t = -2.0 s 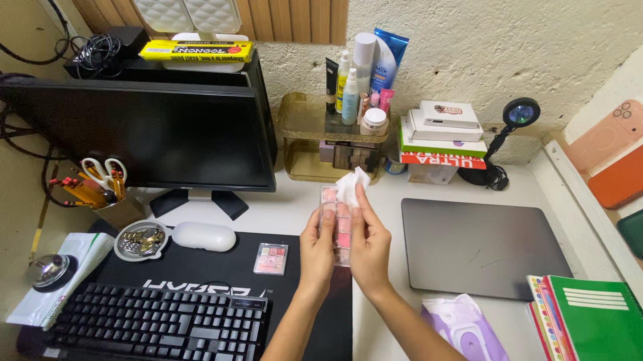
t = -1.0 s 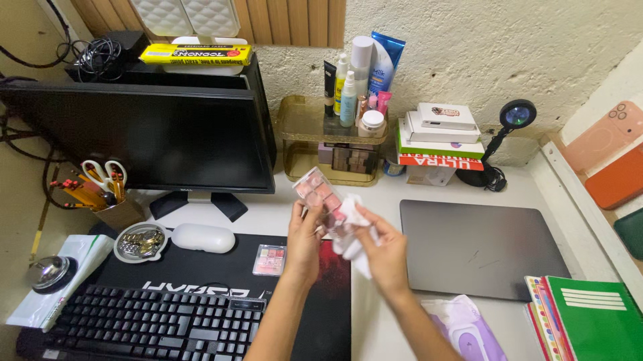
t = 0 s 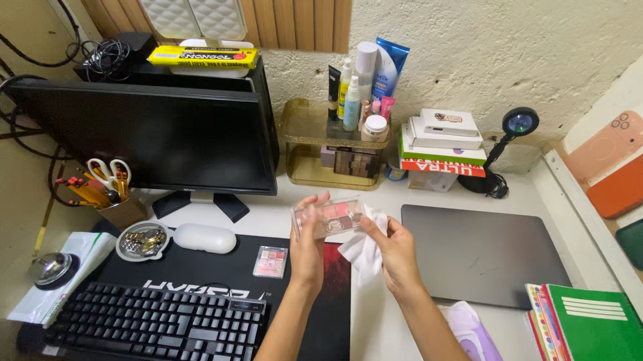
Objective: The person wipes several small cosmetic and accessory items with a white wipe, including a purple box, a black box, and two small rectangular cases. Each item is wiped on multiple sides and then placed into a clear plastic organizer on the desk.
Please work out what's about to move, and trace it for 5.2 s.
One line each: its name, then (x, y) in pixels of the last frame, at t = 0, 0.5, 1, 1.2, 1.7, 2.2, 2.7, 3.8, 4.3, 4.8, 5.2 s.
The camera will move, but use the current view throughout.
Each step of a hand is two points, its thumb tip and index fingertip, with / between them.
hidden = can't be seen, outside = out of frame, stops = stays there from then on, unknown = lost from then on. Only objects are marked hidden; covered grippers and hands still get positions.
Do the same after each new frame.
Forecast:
clear rectangular eyeshadow palette: (330, 218) (328, 226) (336, 246) (330, 252) (318, 234) (317, 240) (312, 233) (311, 235) (326, 234) (336, 235) (342, 229)
white wipe: (366, 248) (359, 228) (360, 261) (354, 272) (335, 256) (335, 238) (335, 250) (333, 240) (349, 256) (358, 254) (358, 241)
left hand: (310, 209)/(316, 196) (309, 210)/(336, 212) (320, 222)/(337, 215) (309, 219)/(342, 219) (289, 220)/(320, 212) (290, 224)/(325, 214) (275, 230)/(325, 205) (281, 215)/(320, 194) (293, 211)/(330, 205) (325, 217)/(354, 200) (331, 217)/(356, 200)
right hand: (367, 220)/(366, 215) (338, 251)/(336, 223) (350, 247)/(346, 236) (346, 250)/(342, 243) (333, 285)/(332, 257) (326, 286)/(341, 234) (309, 313)/(324, 246) (326, 276)/(332, 235) (344, 270)/(354, 243) (338, 264)/(355, 231) (339, 254)/(356, 217)

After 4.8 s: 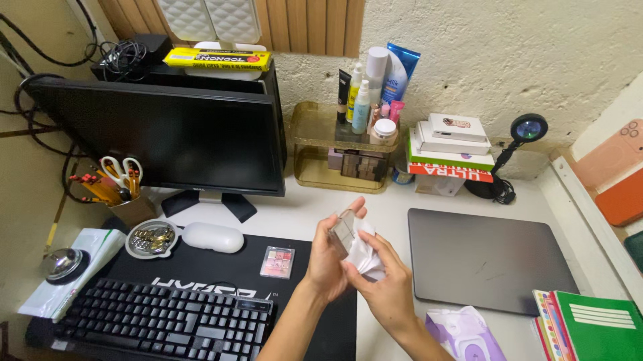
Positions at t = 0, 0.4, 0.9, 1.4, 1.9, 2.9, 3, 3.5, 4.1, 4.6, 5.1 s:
clear rectangular eyeshadow palette: (344, 235) (350, 229) (374, 235) (366, 234) (365, 241) (332, 224) (332, 227) (329, 224) (305, 251) (325, 251) (348, 238)
white wipe: (365, 254) (366, 240) (385, 237) (381, 231) (374, 221) (359, 243) (361, 243) (352, 252) (343, 284) (337, 311) (337, 311)
left hand: (333, 217)/(362, 201) (339, 216)/(363, 200) (379, 270)/(370, 230) (365, 256)/(359, 231) (356, 258)/(364, 231) (343, 240)/(337, 225) (343, 242)/(335, 228) (341, 238)/(337, 229) (308, 262)/(301, 254) (315, 266)/(317, 247) (335, 251)/(344, 233)
right hand: (345, 263)/(362, 231) (346, 253)/(364, 217) (368, 235)/(378, 205) (384, 226)/(387, 204) (376, 227)/(374, 205) (364, 243)/(363, 224) (364, 240)/(365, 222) (353, 251)/(351, 231) (344, 277)/(341, 263) (357, 260)/(344, 262) (371, 247)/(367, 243)

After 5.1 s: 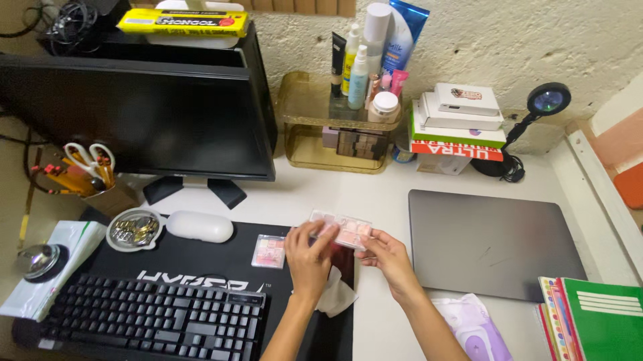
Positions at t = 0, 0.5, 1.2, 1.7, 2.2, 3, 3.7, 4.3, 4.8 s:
clear rectangular eyeshadow palette: (341, 230) (362, 215) (361, 164) (360, 162) (358, 163) (360, 152) stops
white wipe: (335, 295) (335, 295) (335, 295) (335, 295) (335, 295) (335, 295) (335, 295) (321, 284) (335, 241)
small square pink eyeshadow palette: (269, 252) (269, 252) (269, 252) (269, 252) (269, 252) (269, 252) (273, 251) (277, 254) (314, 243)
left hand: (326, 245)/(336, 226) (339, 218)/(334, 209) (341, 168)/(336, 154) (346, 172)/(338, 155) (349, 168)/(337, 153) (340, 166)/(333, 155) (276, 239)/(258, 226) (281, 261)/(256, 249) (315, 249)/(315, 236)
right hand: (365, 239)/(361, 233) (384, 223)/(386, 214) (374, 178)/(385, 168) (363, 171)/(375, 164) (363, 169)/(375, 165) (367, 174)/(366, 168) (309, 272)/(311, 266) (305, 277)/(311, 270) (331, 229)/(337, 223)

